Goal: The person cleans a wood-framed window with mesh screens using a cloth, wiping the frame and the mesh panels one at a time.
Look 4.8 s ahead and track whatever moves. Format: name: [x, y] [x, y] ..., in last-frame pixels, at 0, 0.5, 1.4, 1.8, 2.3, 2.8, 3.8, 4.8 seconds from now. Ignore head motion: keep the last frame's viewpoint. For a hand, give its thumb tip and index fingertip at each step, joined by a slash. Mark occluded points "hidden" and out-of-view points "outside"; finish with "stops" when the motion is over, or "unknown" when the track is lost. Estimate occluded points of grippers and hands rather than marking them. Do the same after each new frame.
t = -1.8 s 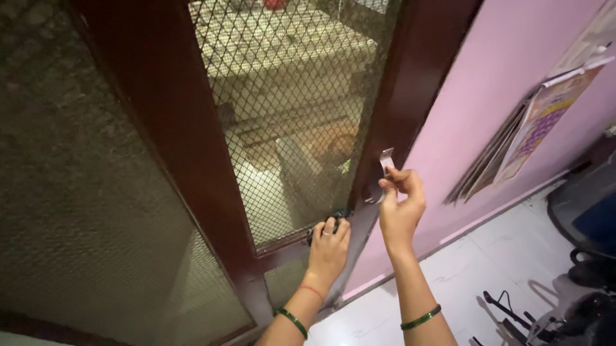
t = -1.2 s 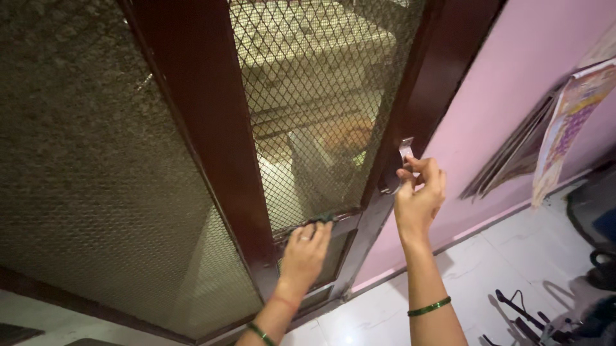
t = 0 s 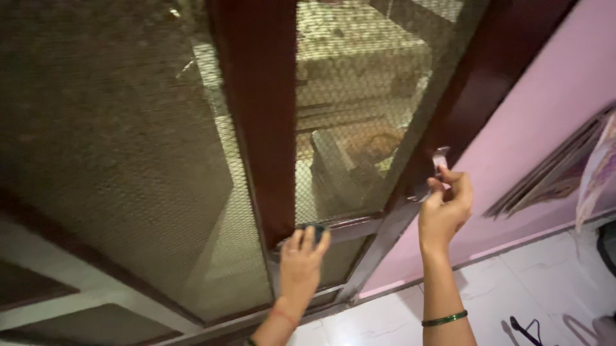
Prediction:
dark teal patterned cloth: [308, 235] [262, 265] [116, 292] [51, 315] [36, 310] [120, 296] [126, 279] [25, 308]
left hand: [314, 254]/[325, 232] [283, 276]/[288, 257] [130, 299]/[129, 290] [87, 309]/[87, 294] [67, 317]/[69, 294] [146, 297]/[145, 273] [146, 293]/[143, 272] [45, 320]/[45, 293]
right hand: [438, 185]/[440, 182] [435, 207]/[461, 201] [124, 262]/[127, 247] [136, 257]/[139, 244] [137, 256]/[142, 246] [143, 253]/[146, 245] [138, 254]/[140, 240] [141, 250]/[144, 238]

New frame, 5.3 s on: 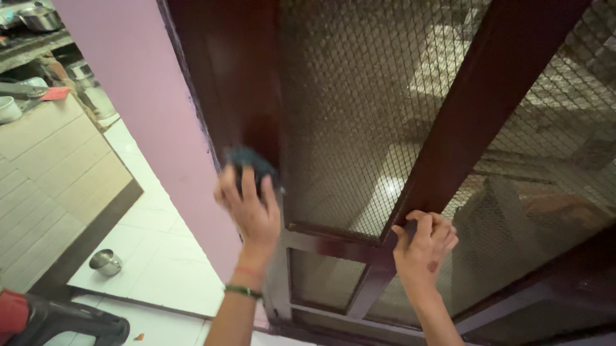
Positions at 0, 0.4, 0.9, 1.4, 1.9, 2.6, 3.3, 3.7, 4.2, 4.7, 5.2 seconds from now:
dark teal patterned cloth: [250, 168] [248, 120] [313, 149] [342, 19] [346, 112] [341, 92] [417, 39] [409, 65] [383, 130] [426, 62] [393, 146]
left hand: [267, 179]/[251, 165] [279, 141]/[262, 120] [345, 175]/[330, 153] [376, 49]/outside [374, 140]/[366, 103] [366, 114]/[354, 75] [454, 97]/[448, 53] [429, 99]/[433, 52] [403, 165]/[409, 131] [444, 107]/[461, 54] [405, 178]/[420, 152]
right hand: [397, 226]/[411, 216] [398, 230]/[413, 219] [403, 216]/[418, 206] [458, 128]/[489, 99] [460, 107]/[500, 65] [459, 111]/[497, 72] [471, 118]/[500, 75] [472, 124]/[495, 77] [482, 130]/[504, 75] [464, 131]/[491, 87] [408, 206]/[426, 180]

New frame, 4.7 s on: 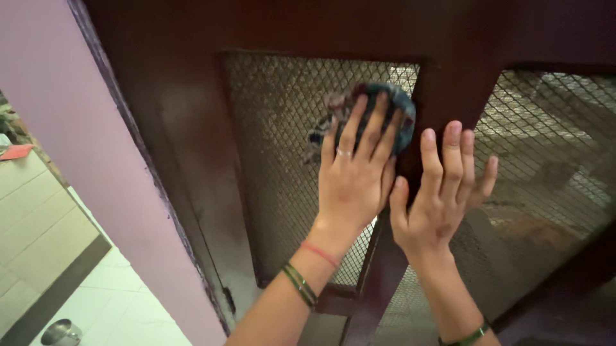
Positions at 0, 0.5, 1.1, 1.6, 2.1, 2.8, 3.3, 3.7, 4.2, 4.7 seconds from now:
dark teal patterned cloth: [368, 117] [353, 193] [344, 207] [337, 254] [315, 241] [313, 254] [276, 183] [273, 225] [277, 273] [287, 270]
left hand: [390, 157]/[397, 110] [368, 225]/[378, 199] [373, 227]/[372, 204] [351, 276]/[358, 257] [349, 264]/[329, 239] [325, 271]/[319, 247] [317, 194]/[287, 171] [292, 230]/[276, 211] [291, 282]/[276, 267] [310, 266]/[289, 250]
right hand: [410, 181]/[429, 138] [374, 254]/[388, 225] [381, 272]/[390, 233] [380, 274]/[384, 236] [379, 272]/[381, 234] [377, 268]/[380, 230] [376, 267]/[378, 231] [375, 267]/[378, 230] [373, 264]/[375, 228] [373, 262]/[375, 225]

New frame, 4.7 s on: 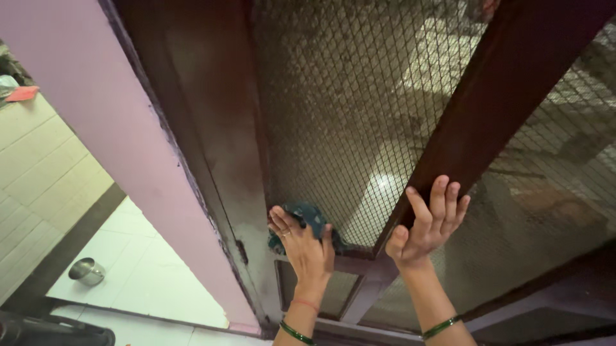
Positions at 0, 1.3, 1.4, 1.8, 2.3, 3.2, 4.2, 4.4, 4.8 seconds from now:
dark teal patterned cloth: [305, 226] [352, 255] [349, 237] [351, 233] [329, 241] [283, 238] [326, 216] [339, 199] [333, 205]
left hand: [329, 224]/[309, 206] [369, 281]/[353, 249] [371, 260]/[363, 234] [363, 263]/[372, 237] [333, 267]/[343, 256] [282, 258]/[290, 248] [340, 236]/[334, 212] [352, 206]/[348, 199] [338, 214]/[340, 207]

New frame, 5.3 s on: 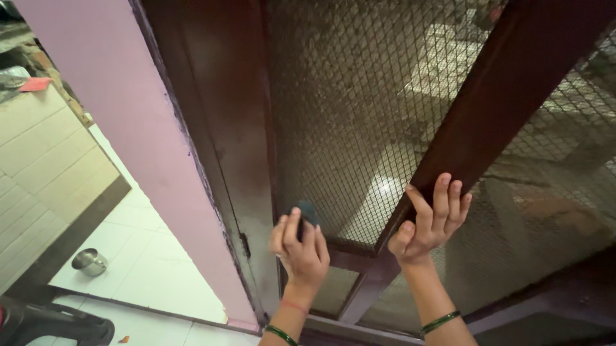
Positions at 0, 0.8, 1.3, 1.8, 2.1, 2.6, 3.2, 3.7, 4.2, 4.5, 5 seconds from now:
dark teal patterned cloth: [305, 217] [285, 205] [312, 185] [339, 131] [339, 148] [326, 139] [354, 139] [337, 196] [364, 207] [375, 210] [365, 234]
left hand: [316, 228]/[310, 223] [290, 218]/[288, 203] [322, 202]/[321, 184] [349, 152]/[356, 136] [348, 170]/[354, 154] [324, 162]/[337, 141] [368, 159]/[374, 149] [355, 220]/[363, 210] [365, 224]/[373, 219] [379, 227]/[390, 219] [361, 255]/[373, 245]
right hand: [411, 218]/[409, 185] [404, 212]/[404, 185] [403, 202]/[405, 185] [405, 202]/[404, 185] [405, 205]/[405, 186] [408, 203]/[407, 186] [407, 206]/[406, 187] [408, 207]/[407, 188] [416, 221]/[417, 187] stops

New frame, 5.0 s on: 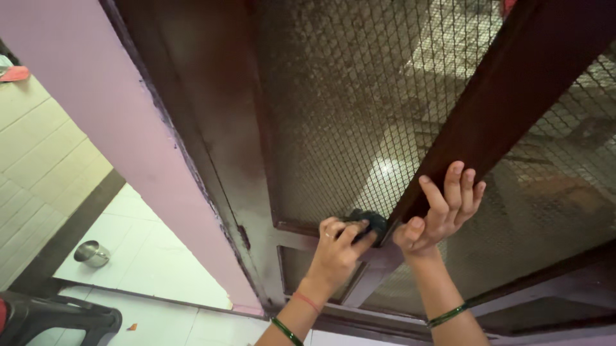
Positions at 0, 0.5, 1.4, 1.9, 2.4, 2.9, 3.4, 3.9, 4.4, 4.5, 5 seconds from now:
dark teal patterned cloth: [366, 225] [384, 171] [287, 230] [346, 248] [282, 241] [345, 276] [418, 294] [578, 334] outside outside outside
left hand: [361, 246]/[373, 235] [391, 189]/[397, 177] [291, 236]/[297, 229] [362, 253]/[365, 245] [281, 252]/[291, 244] [321, 258]/[332, 236] [402, 260]/[424, 256] [572, 262]/[590, 269] outside outside outside
right hand: [420, 216]/[421, 176] [415, 211]/[421, 175] [412, 212]/[413, 179] [413, 212]/[415, 178] [415, 216]/[412, 183] [417, 232]/[416, 211] [451, 307]/[449, 301] [607, 338]/[581, 317] outside outside outside

